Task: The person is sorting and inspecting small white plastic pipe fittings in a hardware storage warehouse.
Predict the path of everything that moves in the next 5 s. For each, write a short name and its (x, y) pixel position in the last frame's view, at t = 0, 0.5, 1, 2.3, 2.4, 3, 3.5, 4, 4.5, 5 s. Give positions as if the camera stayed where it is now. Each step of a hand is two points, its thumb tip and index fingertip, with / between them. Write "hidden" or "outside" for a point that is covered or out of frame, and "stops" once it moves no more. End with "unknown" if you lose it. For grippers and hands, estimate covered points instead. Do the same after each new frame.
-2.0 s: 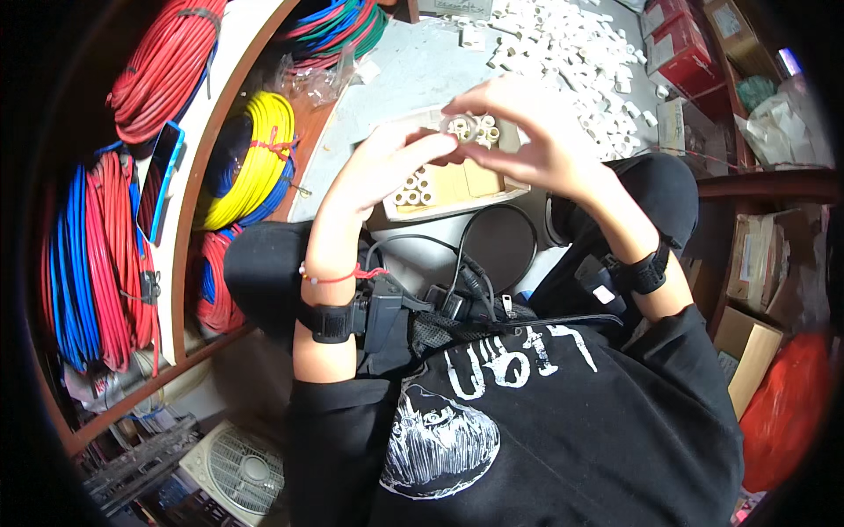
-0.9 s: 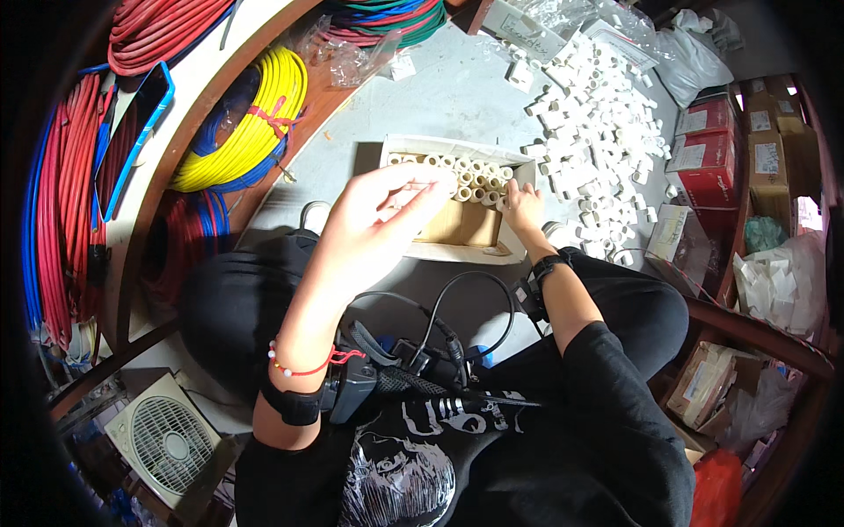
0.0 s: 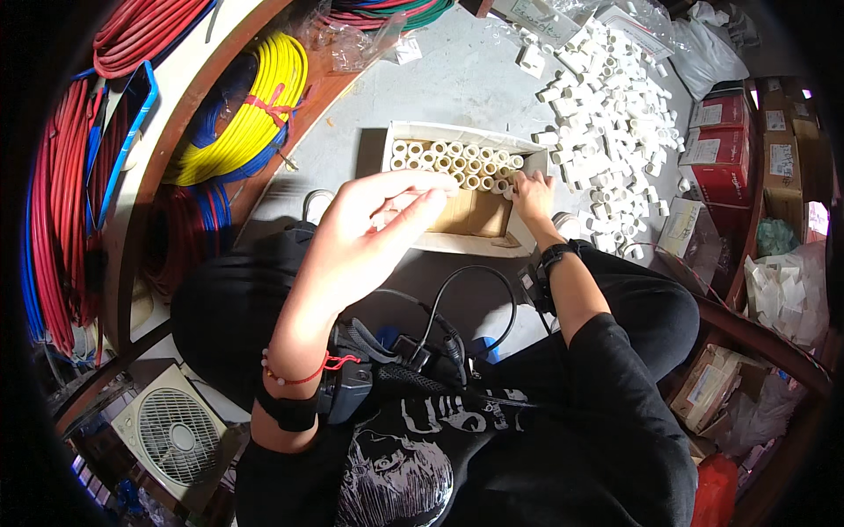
right hand: (516, 193)/(518, 180) (517, 193)/(517, 182) (526, 208)/(558, 184) (523, 194)/(524, 186) (521, 193)/(522, 184) (516, 193)/(519, 182) (517, 190)/(518, 181) (480, 222)/(485, 209) (488, 213)/(491, 193) (465, 216)/(467, 197)

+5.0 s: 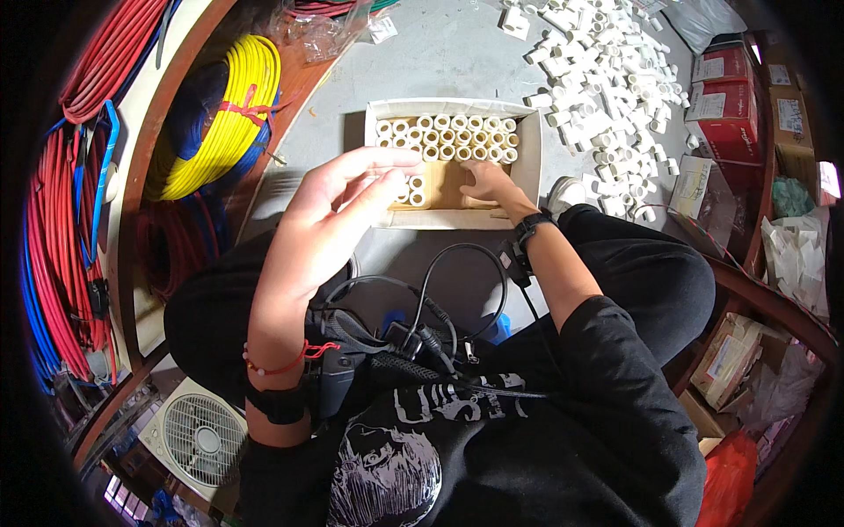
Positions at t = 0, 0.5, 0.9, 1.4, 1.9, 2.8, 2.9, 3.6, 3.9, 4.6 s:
left hand: (386, 180)/(408, 166) (378, 180)/(401, 165) (373, 185)/(396, 170) (375, 186)/(393, 167) (381, 191)/(378, 159) (389, 183)/(388, 157) (384, 189)/(382, 159) (363, 193)/(376, 175) (353, 197)/(370, 178) (350, 197)/(362, 177)
right hand: (463, 190)/(464, 170) (445, 194)/(445, 171) (427, 192)/(429, 165) (433, 190)/(434, 173) (423, 227)/(417, 222) (410, 215)/(413, 206) (413, 215)/(420, 214) (441, 142)/(435, 126) (437, 140)/(430, 121) (435, 149)/(427, 122)

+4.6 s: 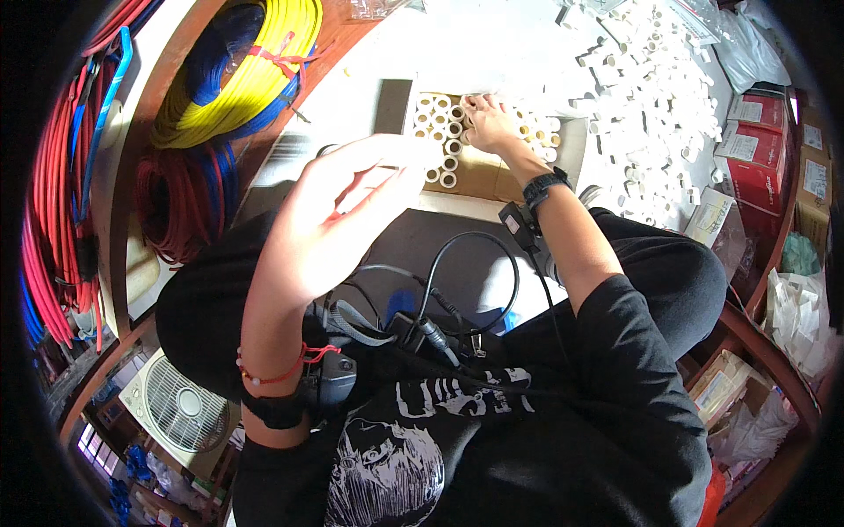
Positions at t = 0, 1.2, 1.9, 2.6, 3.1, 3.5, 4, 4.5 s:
left hand: (413, 176)/(427, 154) (416, 166)/(438, 150) (418, 166)/(439, 148) (426, 167)/(436, 147) (425, 169)/(441, 144) (414, 166)/(435, 147) stops
right hand: (471, 131)/(467, 102) (452, 170)/(455, 164) (449, 174)/(466, 176) (443, 176)/(452, 189) (440, 180)/(459, 190) (443, 200)/(446, 204) (439, 193)/(443, 191) (454, 195)/(445, 197)

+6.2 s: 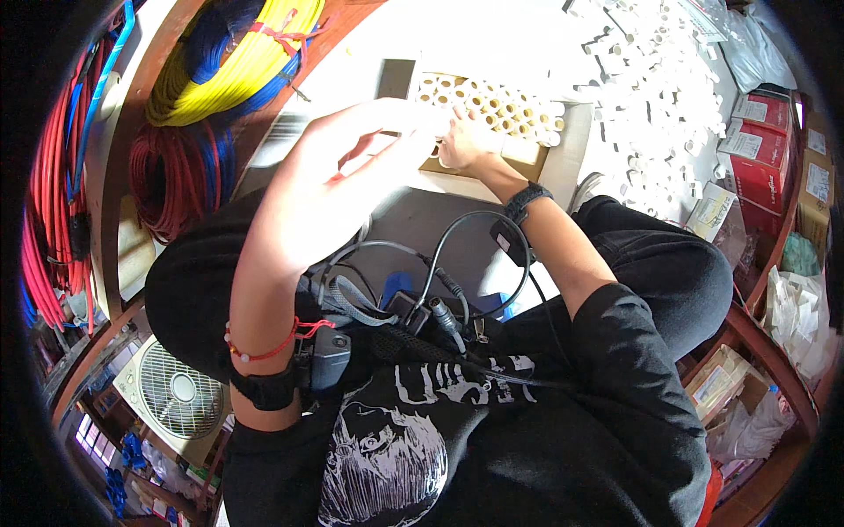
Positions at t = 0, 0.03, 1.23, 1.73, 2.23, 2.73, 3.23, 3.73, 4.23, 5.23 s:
left hand: (419, 148)/(433, 123) (419, 149)/(433, 124) (406, 156)/(421, 124) (402, 170)/(417, 148) (399, 174)/(417, 145) (401, 175)/(418, 145) (408, 128)/(413, 123) (433, 117)/(435, 123) (432, 88)/(431, 93) (435, 91)/(440, 97)
right hand: (447, 143)/(444, 134) (447, 143)/(445, 133) (438, 116)/(447, 94) (426, 112)/(439, 98) (424, 107)/(441, 94) (423, 113)/(427, 94) (432, 102)/(436, 86) (438, 134)/(439, 108) (426, 132)/(429, 117) (463, 108)/(459, 97)

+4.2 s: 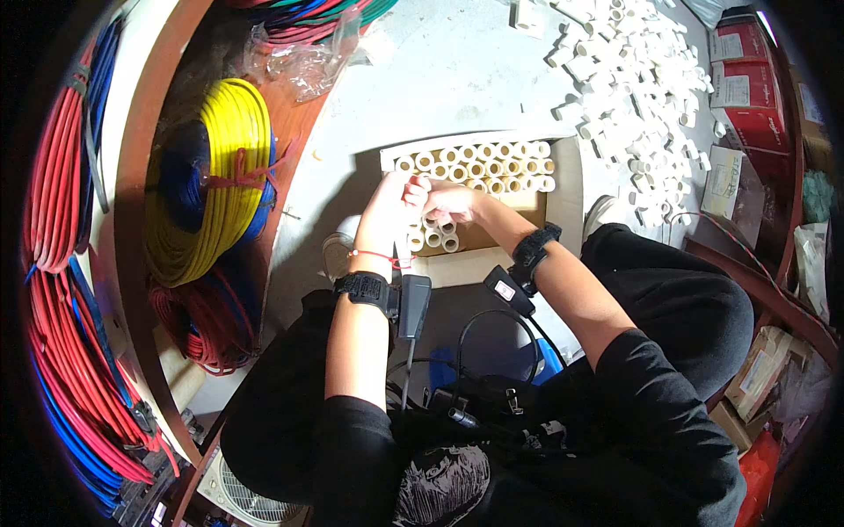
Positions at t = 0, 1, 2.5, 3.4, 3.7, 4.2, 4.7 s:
small white plastic pipe fitting: (425, 180) (441, 168) (425, 176) stops
left hand: (409, 174)/(410, 180) (413, 178)/(420, 181) (448, 186)/(449, 190) (424, 205)/(432, 199) (435, 199)/(436, 190) (431, 190)/(435, 192) (425, 195)/(433, 195)
right hand: (420, 218)/(417, 199) (447, 180)/(440, 167) (450, 200)/(430, 157) (437, 199)/(412, 170) (431, 192)/(410, 158) (433, 201)/(411, 160) (438, 184)/(420, 156)

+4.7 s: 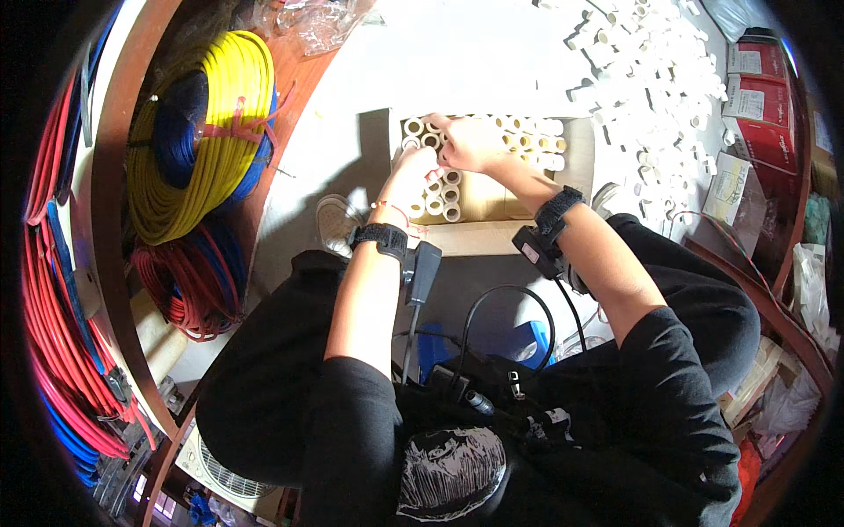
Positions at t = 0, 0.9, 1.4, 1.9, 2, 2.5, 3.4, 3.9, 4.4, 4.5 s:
left hand: (433, 160)/(441, 160) (390, 148)/(402, 139) (436, 167)/(443, 163) (439, 179)/(438, 184) (439, 178)/(440, 184) (440, 188)/(433, 179) (431, 160)/(429, 175) (434, 212)/(433, 201) (435, 201)/(436, 193) (436, 201)/(433, 192)
right hand: (446, 150)/(430, 119) (477, 191)/(472, 183) (478, 221)/(469, 209) (467, 224)/(462, 212) (465, 224)/(461, 213) (469, 224)/(462, 213) (457, 224)/(459, 213) (467, 224)/(463, 213) stops

